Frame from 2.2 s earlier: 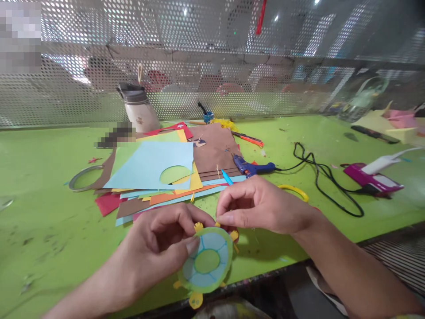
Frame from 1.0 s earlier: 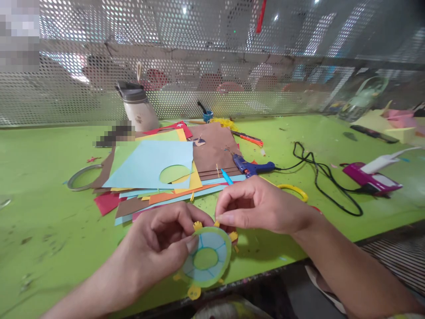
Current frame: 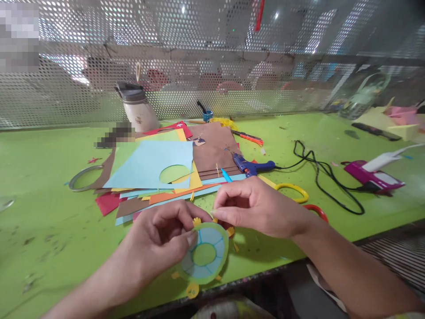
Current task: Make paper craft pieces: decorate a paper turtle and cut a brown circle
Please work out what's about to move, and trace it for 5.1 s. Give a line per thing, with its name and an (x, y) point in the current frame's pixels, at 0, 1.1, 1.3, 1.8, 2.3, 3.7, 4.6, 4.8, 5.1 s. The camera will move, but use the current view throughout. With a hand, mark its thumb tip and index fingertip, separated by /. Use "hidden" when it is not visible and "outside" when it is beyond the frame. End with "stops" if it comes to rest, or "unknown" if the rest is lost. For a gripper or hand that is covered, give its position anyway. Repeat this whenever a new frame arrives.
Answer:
green and blue paper turtle: (205, 253) (203, 250) (202, 250) (203, 249) (202, 244) (193, 232) (181, 266) (185, 248) (199, 176)
left hand: (203, 231)/(189, 244) (200, 229)/(188, 236) (203, 228)/(189, 239) (199, 227)/(190, 237) (197, 220)/(188, 232) (191, 210)/(185, 216) (200, 251)/(207, 243) (206, 234)/(210, 224) (159, 131)/(159, 134)
right hand: (212, 223)/(219, 224) (208, 233)/(217, 223) (209, 233)/(218, 223) (210, 232)/(216, 226) (205, 212)/(216, 222) (212, 181)/(215, 195) (202, 259)/(211, 241) (206, 252)/(218, 233) (219, 183)/(222, 185)

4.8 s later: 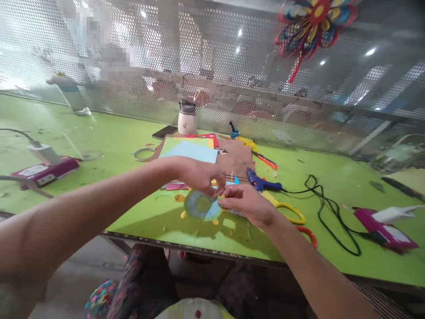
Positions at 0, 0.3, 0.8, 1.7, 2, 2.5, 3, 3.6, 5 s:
green and blue paper turtle: (202, 204) (222, 166) (228, 159) (216, 165) (216, 165) (217, 169) (217, 171) (218, 172) (208, 166)
left hand: (217, 201)/(220, 196) (211, 133)/(207, 135) (226, 166)/(222, 171) (214, 168)/(213, 171) (215, 169)/(213, 174) (216, 173)/(214, 178) (214, 174)/(208, 179) (215, 170)/(208, 177) (201, 159)/(204, 159)
right hand: (215, 208)/(223, 206) (234, 172)/(235, 179) (237, 167)/(237, 172) (222, 184)/(221, 187) (223, 186)/(221, 186) (232, 172)/(228, 177) (228, 177)/(226, 184) (223, 178)/(225, 185) (230, 166)/(230, 169)

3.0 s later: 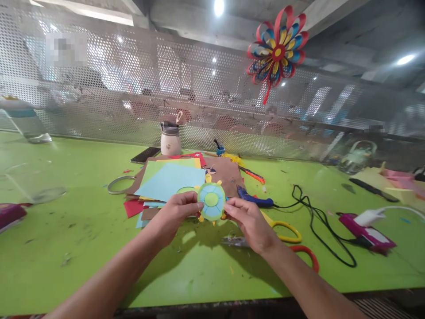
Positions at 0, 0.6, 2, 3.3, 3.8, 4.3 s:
green and blue paper turtle: (211, 200) (212, 201) (199, 192) hidden hidden (152, 169)
left hand: (208, 205)/(202, 211) (209, 201)/(202, 208) (191, 186)/(194, 184) unknown
right hand: (223, 207)/(222, 214) (219, 208)/(221, 214) (222, 189)/(223, 192) (229, 200)/(227, 199) (221, 208)/(219, 211) (220, 214)/(217, 216)

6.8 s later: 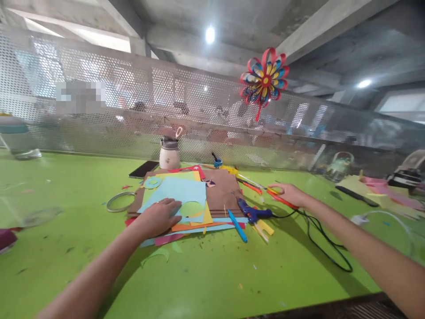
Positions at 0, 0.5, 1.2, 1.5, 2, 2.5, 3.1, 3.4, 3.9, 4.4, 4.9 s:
scissors with red and yellow handles: (271, 191) (249, 185) (254, 185) (255, 186) (259, 192) stops
dark blue glue gun: (253, 213) (253, 213) (253, 213) (253, 213) (253, 213) (252, 211) (271, 215) (271, 217) stops
left hand: (181, 216)/(181, 204) (181, 218)/(180, 205) (190, 223)/(186, 205) (190, 221)/(187, 206) (191, 221)/(189, 205) (192, 220)/(190, 208) (186, 215)/(186, 206) (186, 217)/(186, 208) (184, 222)/(187, 212) (176, 224)/(186, 212) (177, 216)/(181, 217)
right hand: (270, 195)/(269, 191) (248, 191)/(249, 190) (256, 192)/(257, 190) (257, 192)/(259, 190) (242, 187)/(243, 185) (256, 216)/(252, 206) (278, 220)/(272, 211) (291, 225)/(270, 210) (239, 191)/(239, 189) (235, 183)/(237, 183) (234, 184)/(237, 185)

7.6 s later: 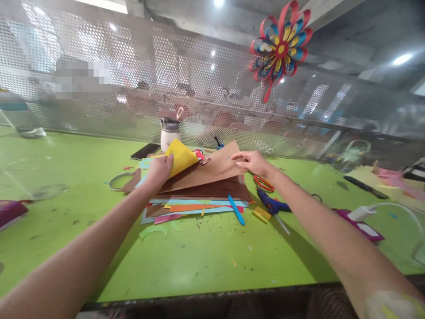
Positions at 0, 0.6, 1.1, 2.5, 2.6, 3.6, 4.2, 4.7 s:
brown paper sheets: (214, 167) (220, 166) (211, 157) stops
left hand: (177, 164)/(173, 159) (189, 182)/(188, 174) (181, 174)/(179, 169) (181, 173)/(178, 167) (181, 171)/(177, 166) (179, 176)/(173, 172) (174, 172)/(173, 172) (175, 172)/(174, 172)
right hand: (234, 163)/(232, 158) (240, 153)/(237, 154) (244, 143)/(244, 143) (229, 158)/(228, 155) (230, 157)/(228, 155) (227, 151)/(228, 149) (222, 157)/(224, 149) (217, 186)/(216, 182)

